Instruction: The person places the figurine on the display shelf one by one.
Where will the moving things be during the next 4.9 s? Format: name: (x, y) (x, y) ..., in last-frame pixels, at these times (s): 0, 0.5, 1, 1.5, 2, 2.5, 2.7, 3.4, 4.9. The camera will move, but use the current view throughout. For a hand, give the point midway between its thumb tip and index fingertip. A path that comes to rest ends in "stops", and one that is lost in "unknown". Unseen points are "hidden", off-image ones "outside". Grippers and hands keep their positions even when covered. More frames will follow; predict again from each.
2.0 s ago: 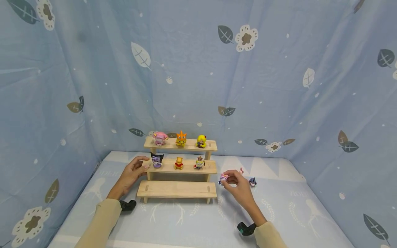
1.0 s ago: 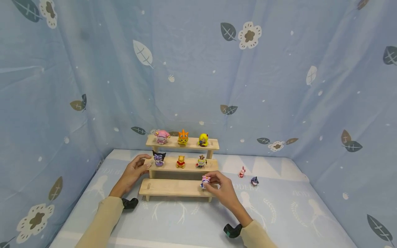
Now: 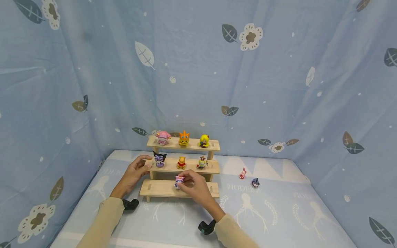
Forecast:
pink and lavender figurine: (179, 183) (165, 185) (159, 186) stops
right hand: (176, 181) (162, 184) (155, 185) (156, 186) (176, 182) (200, 180) (209, 180) (242, 179) (254, 181)

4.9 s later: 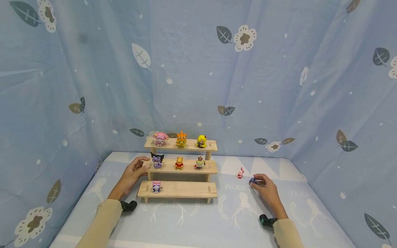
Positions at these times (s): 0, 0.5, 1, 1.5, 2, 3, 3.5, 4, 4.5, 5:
dark blue donkey figurine: (253, 182) (252, 181) (252, 180) (250, 178) (242, 177) (224, 180) (216, 183) (205, 185) (193, 186) (182, 187)
right hand: (251, 180) (251, 181) (250, 180) (248, 177) (240, 177) (222, 180) (213, 183) (203, 185) (191, 186) (179, 186)

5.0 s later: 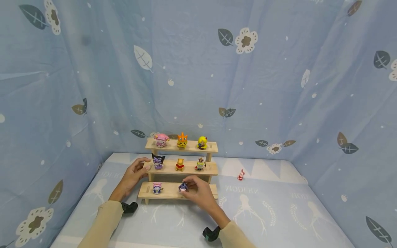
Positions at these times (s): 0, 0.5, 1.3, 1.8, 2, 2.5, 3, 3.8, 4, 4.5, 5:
right hand: (180, 187) (176, 188) (176, 190) (185, 187) (195, 185) (218, 181) (238, 175) stops

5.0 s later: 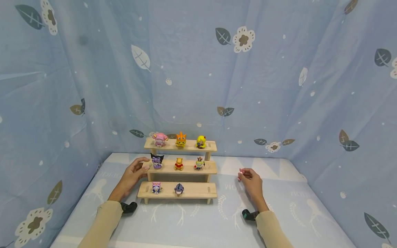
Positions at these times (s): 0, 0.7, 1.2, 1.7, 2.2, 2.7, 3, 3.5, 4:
small pink piglet figurine: (240, 174) (238, 177) (233, 179) (227, 180) (222, 182) (212, 184) (206, 187) (201, 188) (199, 188)
right hand: (238, 173) (235, 175) (230, 177) (225, 179) (219, 180) (209, 182) (203, 184) (197, 186) (195, 186)

